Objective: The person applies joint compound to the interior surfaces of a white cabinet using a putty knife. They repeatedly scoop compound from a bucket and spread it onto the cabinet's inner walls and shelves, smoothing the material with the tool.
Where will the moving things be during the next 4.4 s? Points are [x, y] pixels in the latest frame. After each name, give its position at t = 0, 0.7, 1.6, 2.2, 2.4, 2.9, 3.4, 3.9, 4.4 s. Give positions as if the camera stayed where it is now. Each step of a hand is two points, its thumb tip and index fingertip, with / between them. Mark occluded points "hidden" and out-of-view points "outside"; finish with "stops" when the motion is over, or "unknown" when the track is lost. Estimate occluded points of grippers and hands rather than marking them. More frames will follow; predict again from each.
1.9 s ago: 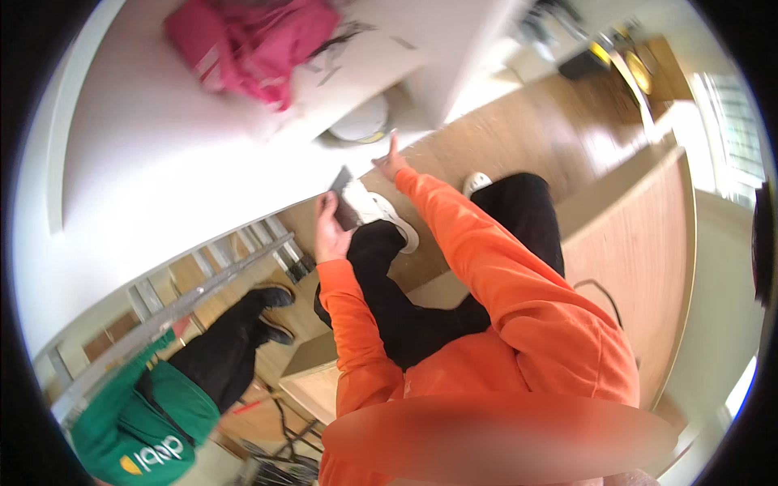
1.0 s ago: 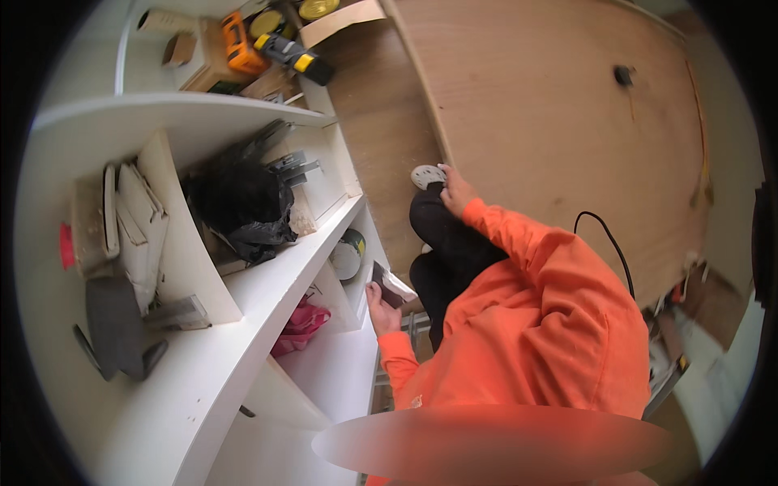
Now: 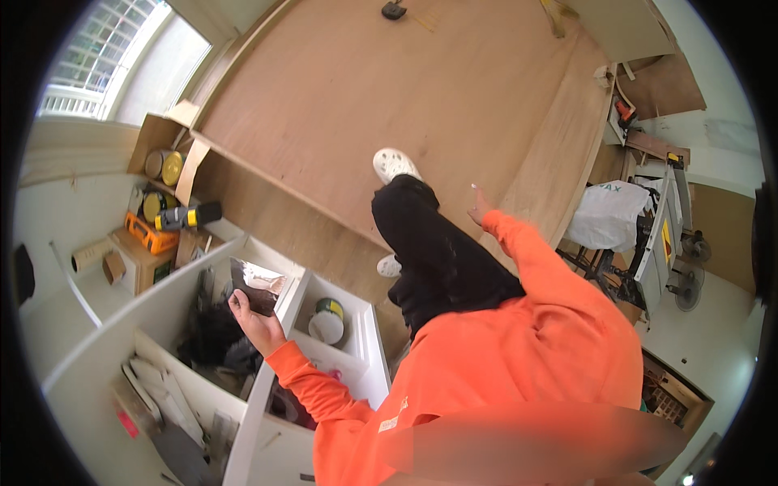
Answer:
flat metal putty knife with white compound: [257, 287] [201, 165] hidden hidden hidden hidden hidden hidden [672, 414]
left hand: [234, 291]/[238, 288] [144, 185]/[154, 185] unknown
right hand: [467, 206]/[474, 182] [465, 34]/[455, 3] unknown

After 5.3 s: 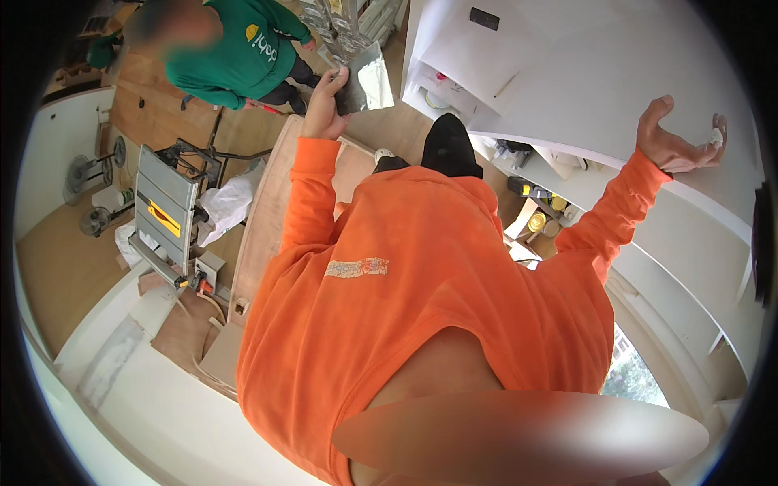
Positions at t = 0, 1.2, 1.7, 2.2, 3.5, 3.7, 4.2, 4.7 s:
flat metal putty knife with white compound: [363, 83] [353, 57] [357, 52] [367, 50] [375, 50] [375, 49] [370, 49] [377, 52]
left hand: [344, 69]/[349, 72] [331, 46]/[338, 47] [333, 43]/[337, 46] [348, 40]/[354, 38] [354, 44]/[357, 46] [351, 45]/[356, 46] [348, 43]/[353, 45] [354, 45]/[359, 47]
right hand: [670, 93]/[713, 127] [671, 75]/[729, 115] unknown

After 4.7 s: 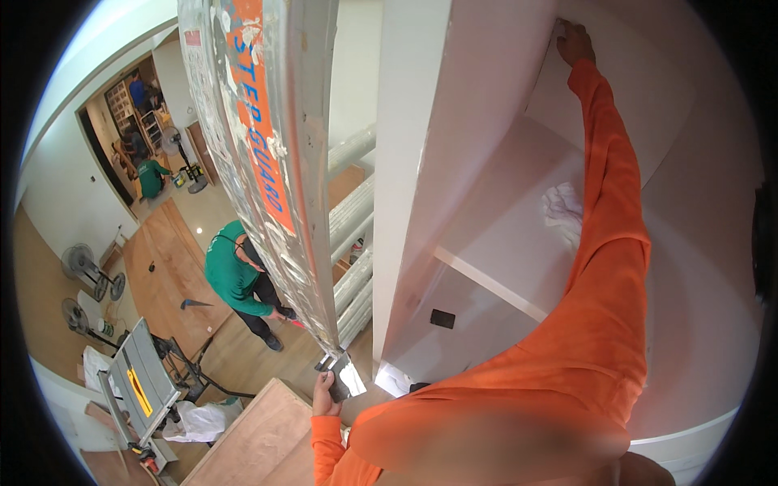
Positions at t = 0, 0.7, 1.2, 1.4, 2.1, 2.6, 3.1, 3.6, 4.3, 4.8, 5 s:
flat metal putty knife with white compound: [345, 380] [344, 380] [340, 376] [343, 378] [344, 381] [342, 384] [342, 384] [341, 388] [343, 395] stops
left hand: [328, 372]/[332, 374] [327, 371]/[331, 374] [324, 368]/[326, 370] [326, 369]/[329, 372] [328, 372]/[331, 375] [326, 376]/[329, 379] [326, 377]/[329, 379] [325, 380]/[327, 383] [326, 388]/[329, 391] stops
right hand: [563, 36]/[561, 18] [562, 33]/[561, 14] [562, 39]/[560, 16] [561, 42]/[559, 18] [555, 63]/[555, 39] [551, 80]/[551, 55] [547, 89]/[547, 61] [548, 98]/[542, 70] [553, 114]/[537, 84] [553, 115]/[531, 89] [553, 118]/[531, 93]

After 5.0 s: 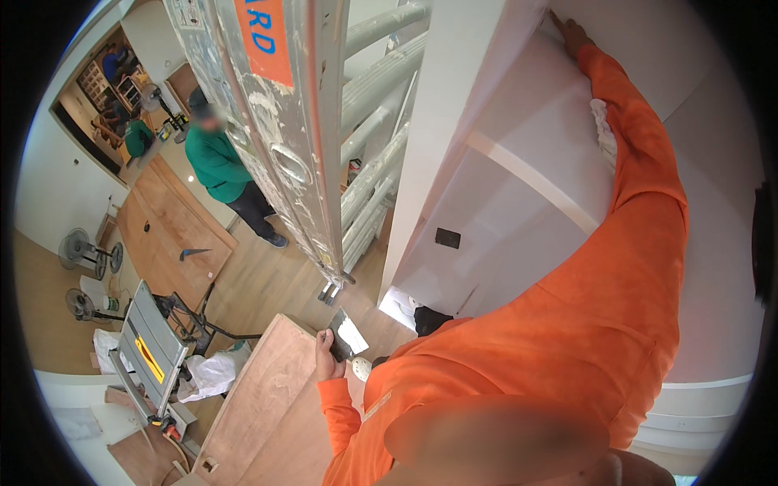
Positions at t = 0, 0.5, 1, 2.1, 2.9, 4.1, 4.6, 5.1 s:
flat metal putty knife with white compound: [346, 337] [345, 336] [345, 335] [337, 329] [343, 318] [351, 316] stops
left hand: [327, 330]/[330, 333] [326, 330]/[329, 333] [325, 329]/[328, 332] [317, 320]/[320, 324] [323, 308]/[326, 312] [330, 307]/[334, 310] stops
right hand: [573, 39]/[549, 11] [570, 43]/[547, 15] [570, 43]/[545, 18] [555, 28]/[549, 23] [569, 35]/[559, 23] [577, 31]/[548, 21] [570, 32]/[550, 20] [565, 38]/[554, 27]

